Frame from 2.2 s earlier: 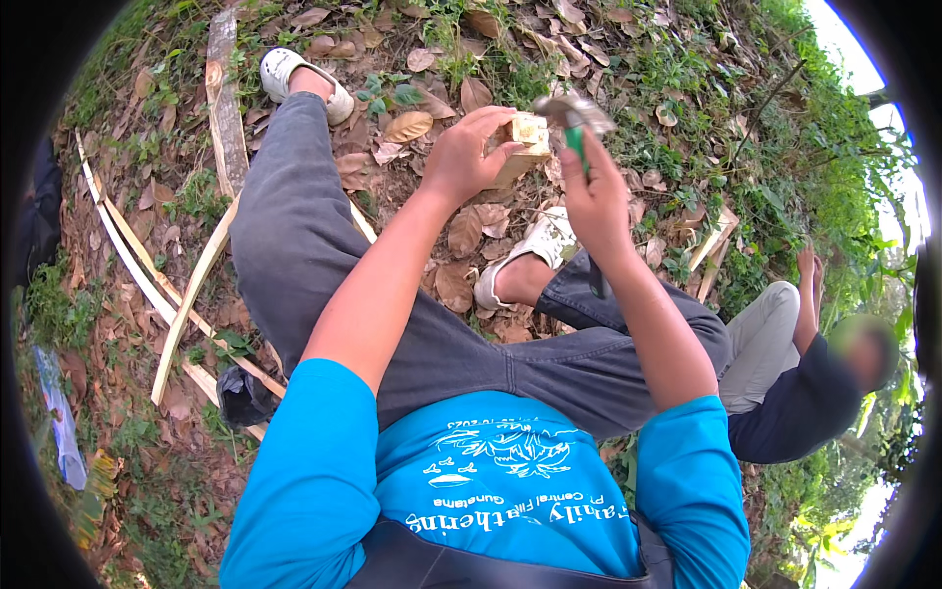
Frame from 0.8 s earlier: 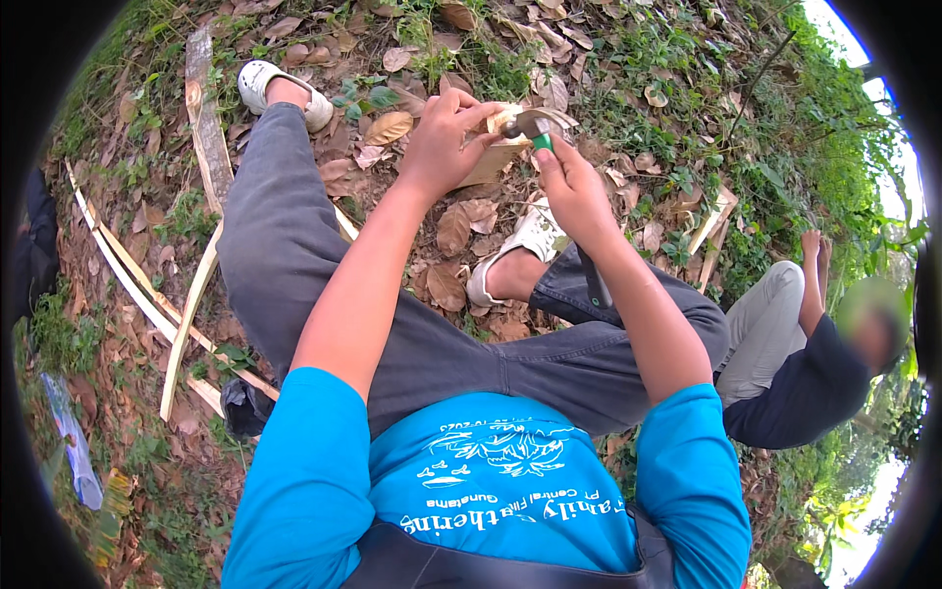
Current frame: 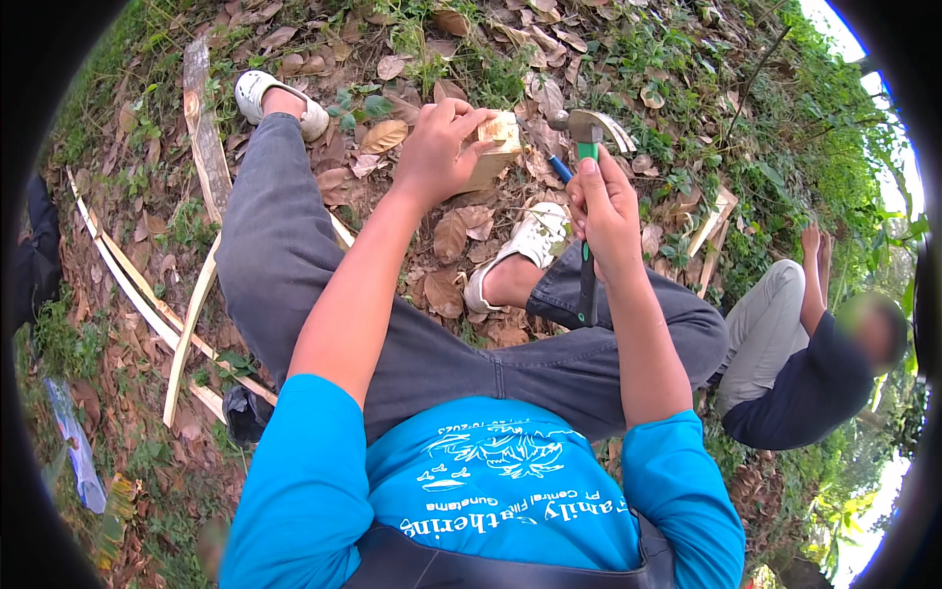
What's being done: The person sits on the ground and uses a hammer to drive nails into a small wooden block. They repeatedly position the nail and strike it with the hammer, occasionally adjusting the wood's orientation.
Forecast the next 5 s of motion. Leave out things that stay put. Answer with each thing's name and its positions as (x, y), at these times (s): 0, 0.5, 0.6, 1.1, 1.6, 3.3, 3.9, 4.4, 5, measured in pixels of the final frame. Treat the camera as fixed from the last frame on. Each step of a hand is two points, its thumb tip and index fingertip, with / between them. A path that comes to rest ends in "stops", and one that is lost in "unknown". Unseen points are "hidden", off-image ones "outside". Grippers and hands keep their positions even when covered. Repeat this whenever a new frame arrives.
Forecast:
claw hammer with green and black handle: (587, 159) (567, 166) (565, 166) (551, 173) (551, 168) (568, 165) (563, 161) (576, 145) (556, 146)
right hand: (585, 160)/(571, 144) (564, 169)/(554, 149) (561, 172)/(553, 150) (547, 181)/(543, 155) (552, 178)/(544, 153) (566, 169)/(555, 151) (561, 166)/(548, 153) (573, 153)/(572, 121) (555, 149)/(548, 133)

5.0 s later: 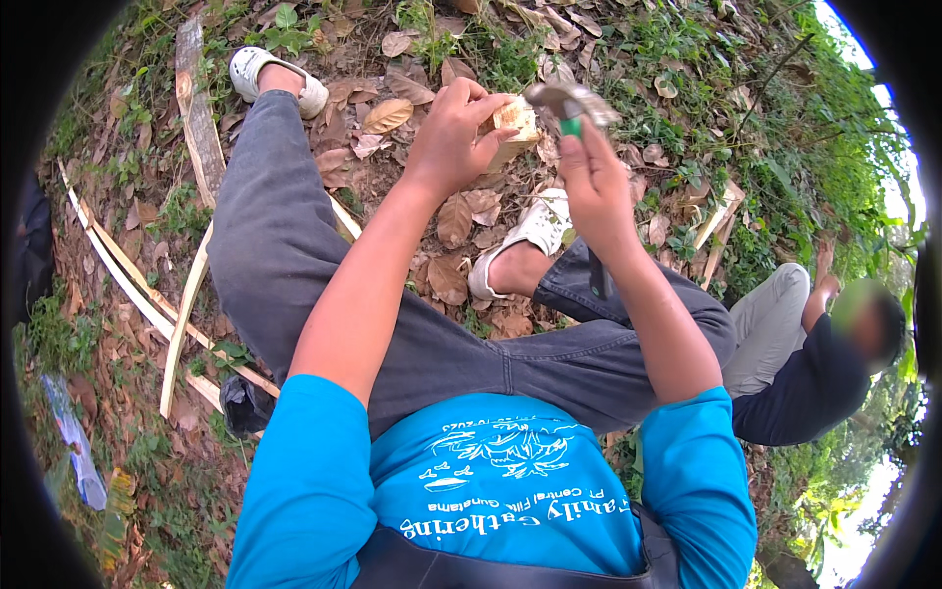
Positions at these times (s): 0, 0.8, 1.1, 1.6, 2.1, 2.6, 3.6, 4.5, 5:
claw hammer with green and black handle: (573, 134) (599, 117) (562, 127) (595, 109) (601, 98) (565, 144) (576, 178) stops
left hand: (506, 133)/(503, 100) (509, 134)/(498, 100) (514, 135)/(501, 100) (512, 135)/(501, 100) (511, 138)/(498, 102) (510, 137)/(501, 103) (497, 133)/(506, 91) (487, 132)/(505, 99) (484, 131)/(502, 93)
right hand: (572, 138)/(564, 119) (596, 133)/(599, 91) (564, 140)/(566, 106) (565, 126)/(570, 90) (563, 121)/(563, 94) (554, 145)/(565, 116) (567, 181)/(566, 153) (559, 185)/(559, 157) (558, 184)/(558, 157)

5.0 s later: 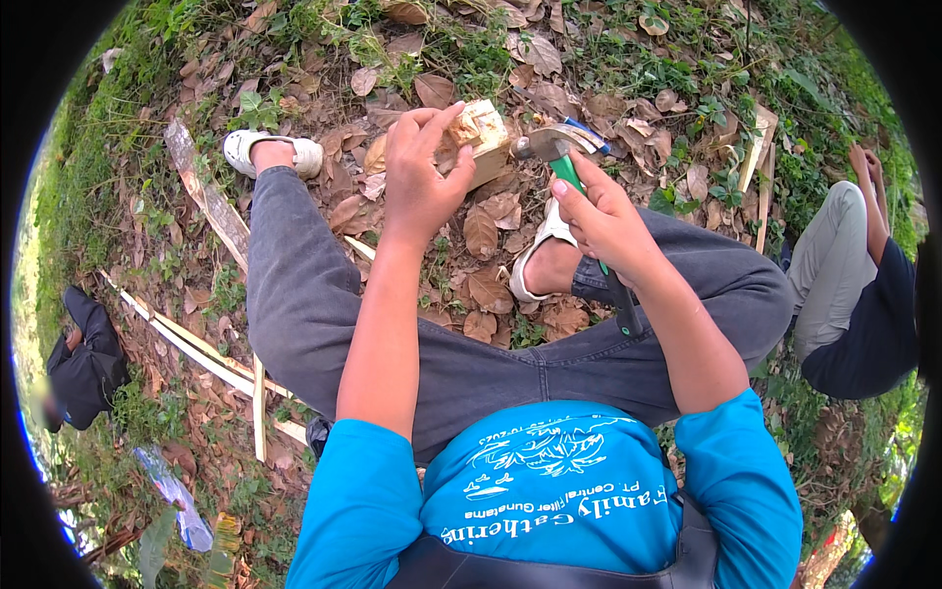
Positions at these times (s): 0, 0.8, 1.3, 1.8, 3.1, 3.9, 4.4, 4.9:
claw hammer with green and black handle: (567, 174) (562, 177) (562, 176) (555, 179) (600, 148) (584, 152) (586, 155) (591, 155)
hollow wooden block: (484, 150) (484, 150) (484, 150) (484, 150) (484, 150) (470, 156) (457, 209) (459, 198)
small wooden plug: (462, 131) (466, 133) (461, 131) (463, 132) (410, 120) hidden hidden hidden
left hand: (463, 150)/(463, 106) (483, 143)/(456, 117) (467, 148)/(463, 103) (465, 151)/(458, 122) (408, 123)/(387, 97) (467, 190)/(439, 146) (463, 232)/(471, 172) (453, 209)/(456, 166)
right hand: (551, 183)/(549, 149) (548, 187)/(545, 151) (549, 186)/(546, 152) (543, 188)/(542, 155) (591, 155)/(595, 135) (572, 159)/(570, 148) (574, 159)/(574, 154) (580, 157)/(577, 156)

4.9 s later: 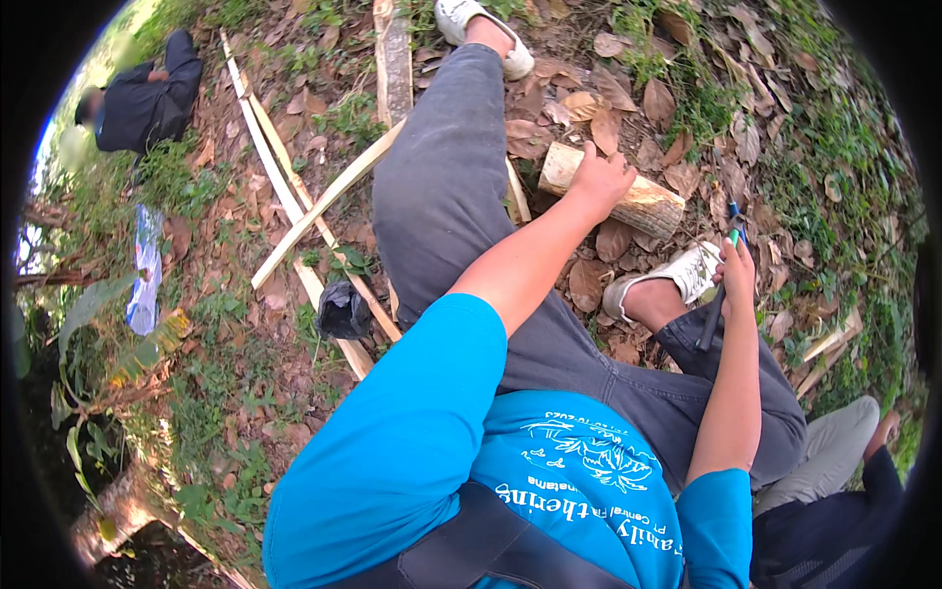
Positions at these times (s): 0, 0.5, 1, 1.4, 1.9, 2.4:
claw hammer with green and black handle: (733, 241) (741, 246) (759, 272) (752, 274) (753, 293) (742, 237)
long pale wooden strip: (333, 193) (333, 193) (354, 183) (400, 206) (548, 168) (564, 181)
left hand: (602, 198)/(629, 167) (583, 44)/(556, 24) (370, 182)/(360, 163) (396, 221)/(399, 199) (455, 179)/(446, 163) (512, 131)/(491, 95)
right hand: (725, 236)/(721, 234) (735, 242)/(732, 246) (762, 253)/(758, 249) (758, 251)/(754, 241) (763, 265)/(759, 265) (739, 218)/(743, 222)

